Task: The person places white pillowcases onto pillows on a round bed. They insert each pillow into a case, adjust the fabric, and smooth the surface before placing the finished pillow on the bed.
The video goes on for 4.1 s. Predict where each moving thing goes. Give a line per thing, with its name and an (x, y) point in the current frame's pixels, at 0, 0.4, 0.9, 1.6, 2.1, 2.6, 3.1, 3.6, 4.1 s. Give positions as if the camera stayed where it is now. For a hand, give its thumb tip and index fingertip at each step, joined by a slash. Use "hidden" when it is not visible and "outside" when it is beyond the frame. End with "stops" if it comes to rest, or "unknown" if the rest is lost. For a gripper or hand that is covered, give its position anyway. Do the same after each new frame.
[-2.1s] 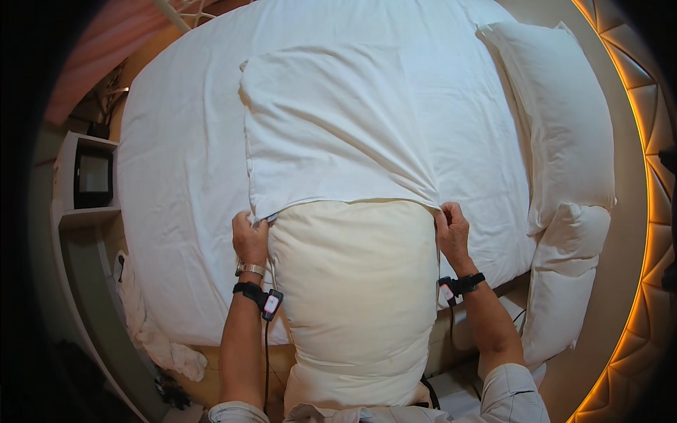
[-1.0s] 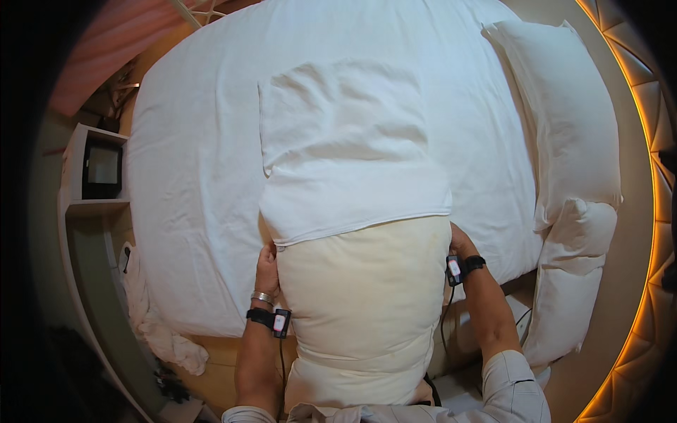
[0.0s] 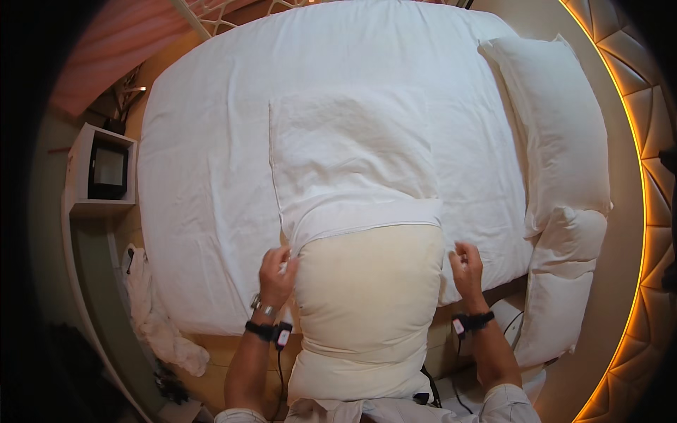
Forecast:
white pillowcase: (354, 164) (360, 159) (368, 203) (353, 193) (353, 182) (360, 175) (365, 178) (372, 180) (386, 183)
cream pillow insert: (365, 301) (365, 301) (365, 301) (368, 332) (376, 322) (380, 311) (391, 309) (388, 313) (384, 320)
left hand: (297, 260)/(291, 250) (321, 234)/(321, 229) (346, 292)/(342, 286) (364, 291)/(358, 274) (418, 235)/(421, 226) (412, 230)/(420, 209) (430, 243)/(442, 229) (425, 250)/(442, 237) (436, 255)/(444, 251)
right hand: (449, 256)/(453, 247) (427, 222)/(426, 219) (437, 287)/(441, 284) (402, 229)/(396, 222) (414, 221)/(415, 209) (437, 235)/(433, 231) (434, 204)/(430, 216) (443, 167)/(442, 178) (467, 206)/(464, 208)

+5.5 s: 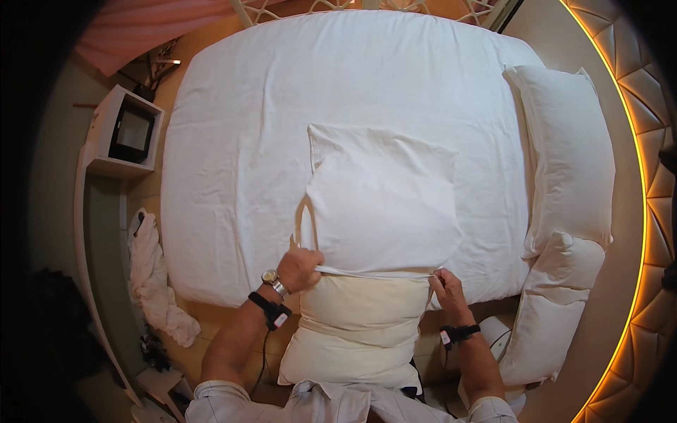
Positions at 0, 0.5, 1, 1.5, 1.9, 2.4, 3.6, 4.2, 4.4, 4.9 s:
white pillowcase: (381, 203) (378, 202) (372, 199) (382, 206) (368, 197) (370, 191) (341, 214) (381, 169) (398, 173) (373, 166)
cream pillow insert: (362, 319) (360, 314) (358, 314) (364, 311) (362, 306) (365, 309) (341, 320) (362, 278) (389, 278) (365, 277)
left hand: (319, 269)/(318, 263) (302, 249)/(301, 241) (290, 245)/(288, 238) (292, 294)/(296, 287) (294, 305)/(293, 306) (337, 247)/(337, 240) (290, 277)/(292, 265) (413, 289)/(418, 267) (370, 250)/(370, 223) (342, 226)/(345, 218)
right hand: (431, 279)/(433, 281) (428, 269)/(432, 259) (413, 258)/(412, 252) (418, 309)/(417, 296) (414, 325)/(414, 322) (423, 234)/(423, 227) (392, 273)/(381, 270) (417, 285)/(419, 276) (418, 266)/(435, 247) (424, 218)/(422, 208)

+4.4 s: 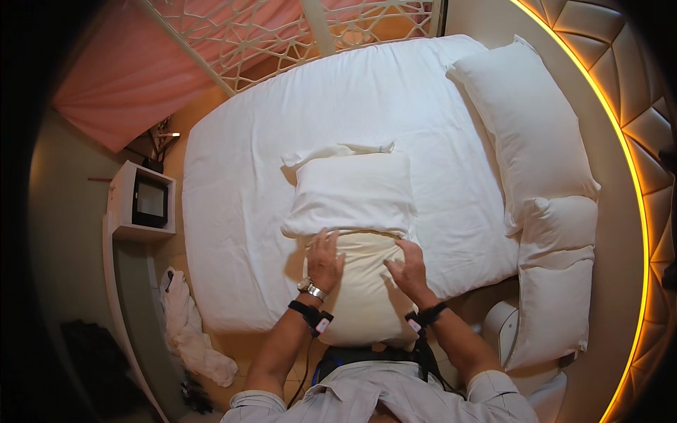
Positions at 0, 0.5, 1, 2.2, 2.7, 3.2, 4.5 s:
white pillowcase: (351, 190) (334, 191) (350, 216) (350, 220) (356, 244) (350, 230) (349, 231)
cream pillow insert: (362, 273) (342, 275) (340, 309) (362, 305) (367, 331) (354, 320) (356, 256)
left hand: (344, 254)/(338, 233) (318, 240)/(319, 233) (323, 291)/(317, 289) (306, 307)/(306, 298) (310, 338)/(310, 332) (309, 306)/(309, 299) (315, 270)/(321, 264)
right hand: (389, 261)/(398, 241) (387, 220)/(383, 214) (387, 286)/(390, 283) (422, 248)/(420, 243) (416, 323)/(417, 318) (426, 285)/(423, 276) (359, 258)/(363, 253)

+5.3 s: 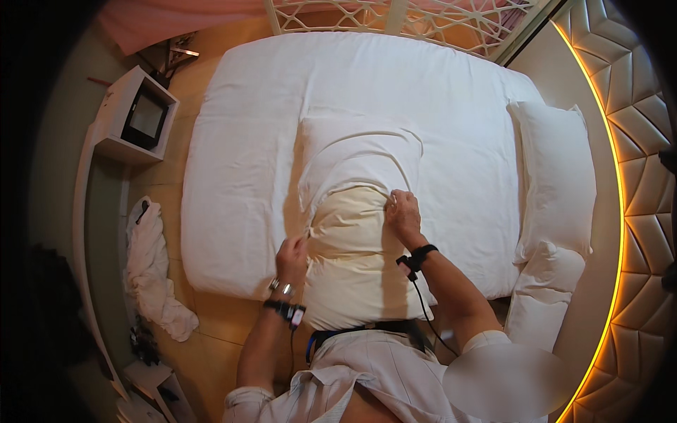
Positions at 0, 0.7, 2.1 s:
white pillowcase: (360, 159) (361, 175) (359, 201)
cream pillow insert: (354, 249) (362, 280) (359, 300)
left hand: (304, 245)/(301, 238) (317, 233)/(316, 230) (305, 271)/(301, 258)
right hand: (394, 204)/(394, 194) (394, 240)/(403, 237) (417, 274)/(418, 271)

